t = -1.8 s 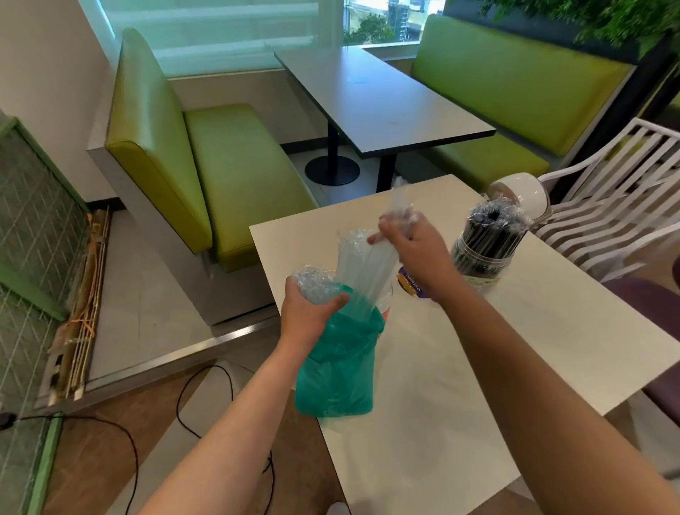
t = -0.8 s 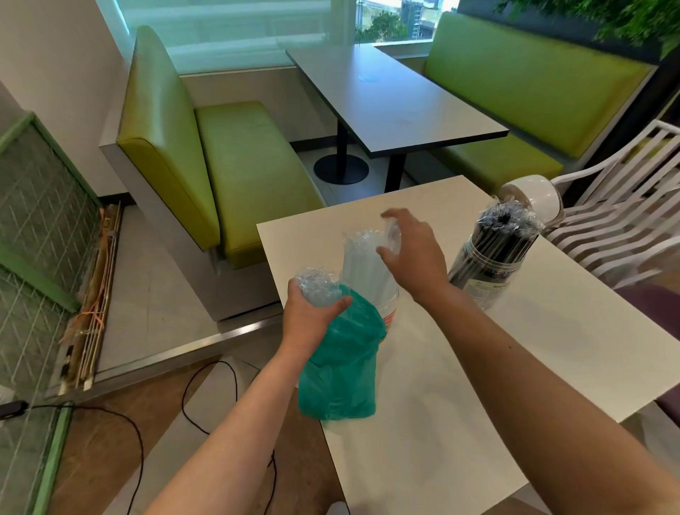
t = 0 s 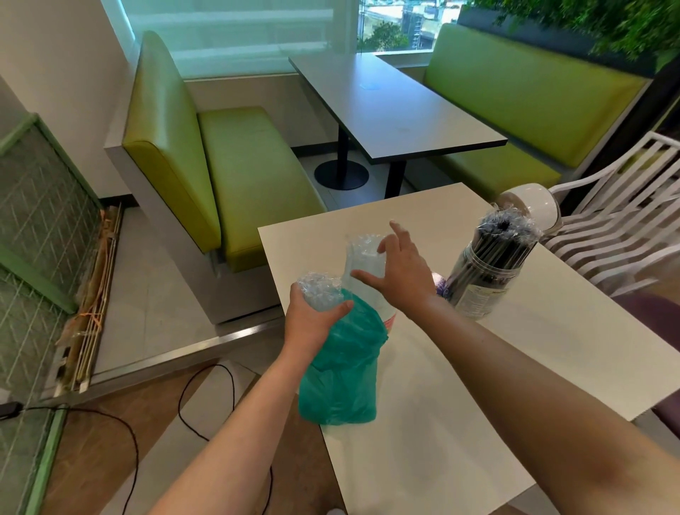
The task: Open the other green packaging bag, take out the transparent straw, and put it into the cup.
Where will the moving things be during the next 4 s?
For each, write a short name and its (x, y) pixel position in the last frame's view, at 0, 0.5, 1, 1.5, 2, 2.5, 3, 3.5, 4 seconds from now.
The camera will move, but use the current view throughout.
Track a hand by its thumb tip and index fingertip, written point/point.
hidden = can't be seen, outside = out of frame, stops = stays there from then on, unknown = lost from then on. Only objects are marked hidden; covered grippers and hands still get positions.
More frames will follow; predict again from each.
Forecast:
bunch of wrapped transparent straws: hidden hidden hidden hidden (372, 315) (379, 263) (375, 227) (360, 271) hidden
left hand: (351, 298)/(314, 279) (348, 295)/(310, 275) (349, 296)/(312, 277) (357, 308)/(324, 286) (360, 308)/(326, 285) (345, 303)/(315, 285) (341, 303)/(311, 284) (338, 306)/(308, 286) (334, 303)/(301, 282)
right hand: (353, 272)/(380, 247) (353, 258)/(361, 230) (361, 273)/(374, 224) (354, 334)/(361, 304) (356, 314)/(355, 311) (380, 227)/(372, 235) (374, 193)/(379, 182) (347, 262)/(361, 240) (348, 261)/(347, 253)

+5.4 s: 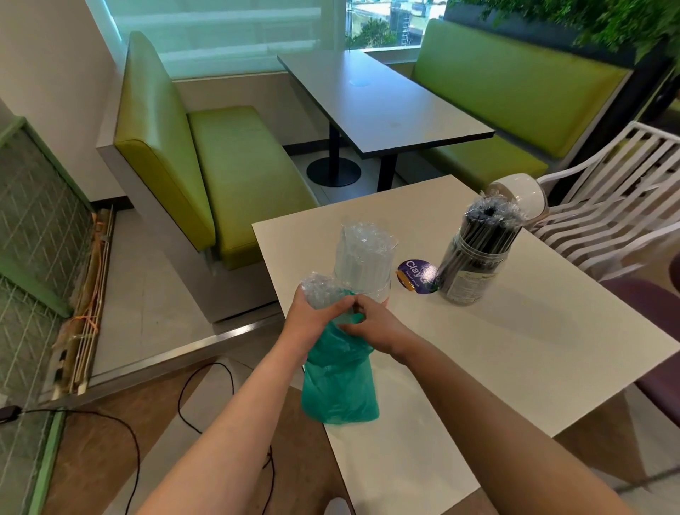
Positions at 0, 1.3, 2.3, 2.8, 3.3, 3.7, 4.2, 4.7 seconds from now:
left hand: (359, 297)/(330, 283) (348, 297)/(327, 285) (349, 294)/(325, 279) (350, 291)/(327, 278) (350, 279)/(324, 276) (355, 276)/(327, 271) stops
right hand: (334, 322)/(340, 302) (371, 222)/(375, 217) (349, 244)/(365, 232) (350, 247)/(352, 238) (351, 270)/(350, 248) (368, 246)/(377, 238) (349, 257)/(347, 235) (364, 247)/(358, 229)

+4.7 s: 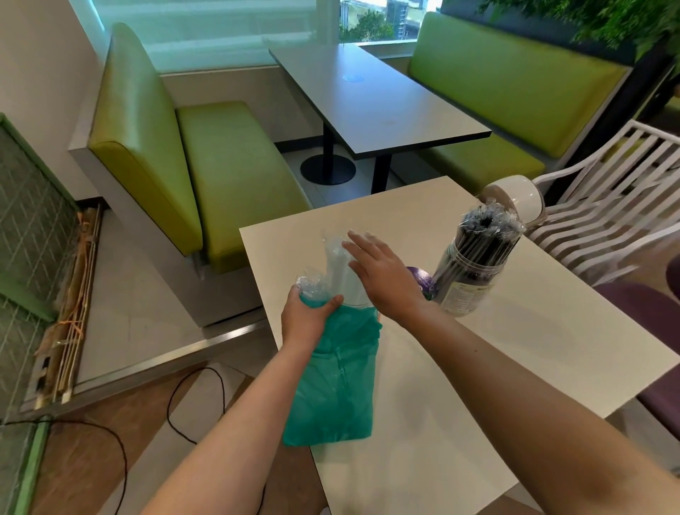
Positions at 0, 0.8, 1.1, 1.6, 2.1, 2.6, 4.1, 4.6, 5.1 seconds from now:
bunch of wrapped transparent straws: hidden hidden hidden (338, 306) (348, 297) (367, 250) hidden hidden hidden
left hand: (344, 292)/(314, 283) (343, 306)/(324, 296) (347, 308)/(332, 298) (333, 314)/(332, 310) (334, 304)/(335, 301) (329, 291)/(316, 288) (341, 291)/(324, 284) (339, 290)/(323, 283) (337, 295)/(316, 285)
right hand: (352, 261)/(346, 241) (343, 319)/(340, 306) (330, 328)/(336, 307) (327, 325)/(335, 310) (335, 311)/(341, 303) (356, 236)/(360, 225) (346, 286)/(352, 253) (363, 257)/(354, 225) (379, 274)/(373, 255)

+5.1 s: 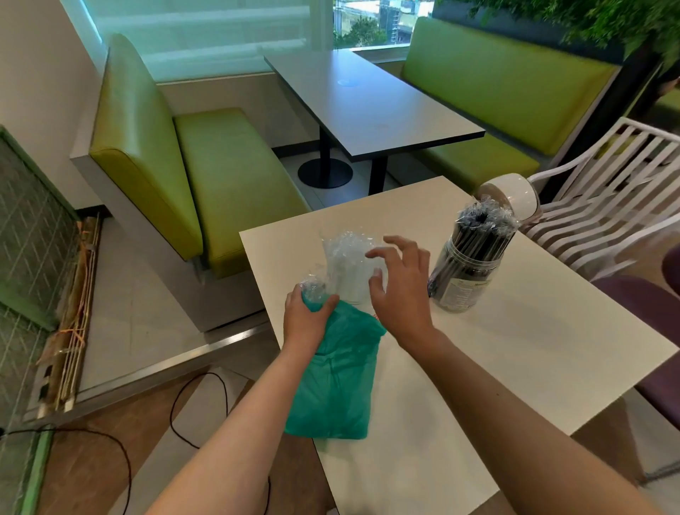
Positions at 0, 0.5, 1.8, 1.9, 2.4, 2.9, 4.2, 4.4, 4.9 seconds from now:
bunch of wrapped transparent straws: hidden hidden (360, 296) (363, 298) (392, 222) (376, 236) hidden hidden hidden
left hand: (337, 292)/(317, 283) (337, 301)/(332, 294) (340, 297)/(334, 294) (338, 298)/(330, 298) (346, 293)/(324, 291) (347, 292)/(329, 272) (349, 294)/(327, 272) (348, 294)/(326, 272) (347, 287)/(331, 296)
right hand: (378, 270)/(371, 252) (336, 321)/(340, 308) (349, 298)/(352, 297) (355, 285)/(359, 283) (387, 197)/(391, 191) (365, 225)/(374, 213) (364, 277)/(362, 256) (362, 283)/(361, 259) (361, 302)/(357, 295)

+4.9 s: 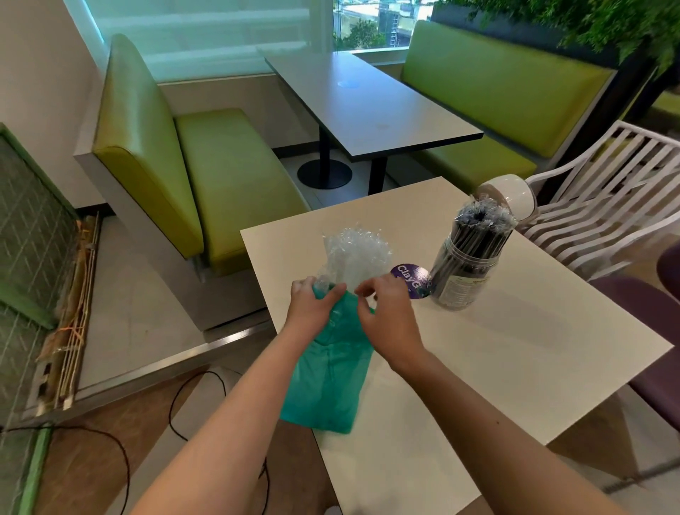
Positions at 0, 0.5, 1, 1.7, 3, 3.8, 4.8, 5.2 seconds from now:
green plastic packaging bag: (330, 361) (334, 375) (334, 385) (347, 365) (322, 364) stops
bunch of wrapped transparent straws: hidden (324, 296) (355, 299) (362, 282) (375, 224) (353, 253) hidden hidden
left hand: (347, 282)/(331, 292) (351, 293)/(340, 299) (345, 311)/(347, 300) (333, 289)/(333, 291) (351, 290)/(328, 267) stops
right hand: (362, 297)/(358, 290) (339, 320)/(337, 305) (340, 309)/(342, 300) (346, 270)/(356, 261) (361, 203)/(382, 176) (329, 249)/(357, 205) (348, 268)/(348, 234) (347, 262)/(354, 229)

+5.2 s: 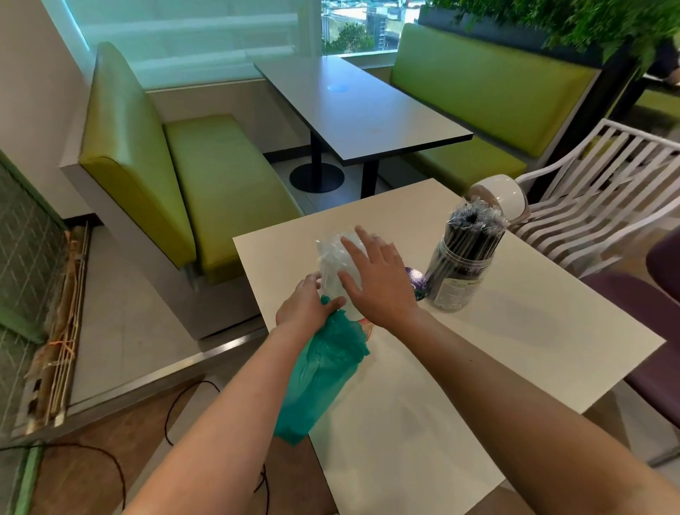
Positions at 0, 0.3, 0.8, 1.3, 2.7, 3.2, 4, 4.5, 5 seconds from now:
green plastic packaging bag: (319, 372) (317, 368) (329, 395) (377, 406) (427, 444) (429, 420) (467, 414) (502, 389) (529, 330)
left hand: (345, 296)/(322, 271) (345, 299)/(315, 272) (363, 314)/(353, 314) (393, 397)/(379, 375) (365, 392)/(380, 394) (427, 412)/(391, 363) (444, 405)/(430, 378) (495, 366)/(476, 369) (524, 309)/(513, 314)
right hand: (342, 268)/(347, 235) (356, 275)/(355, 250) (327, 377)/(346, 318) (424, 339)/(418, 332) (442, 398)/(438, 397) (435, 426)/(427, 379) (489, 398)/(467, 394) (541, 379)/(523, 368) (533, 318)/(522, 309)

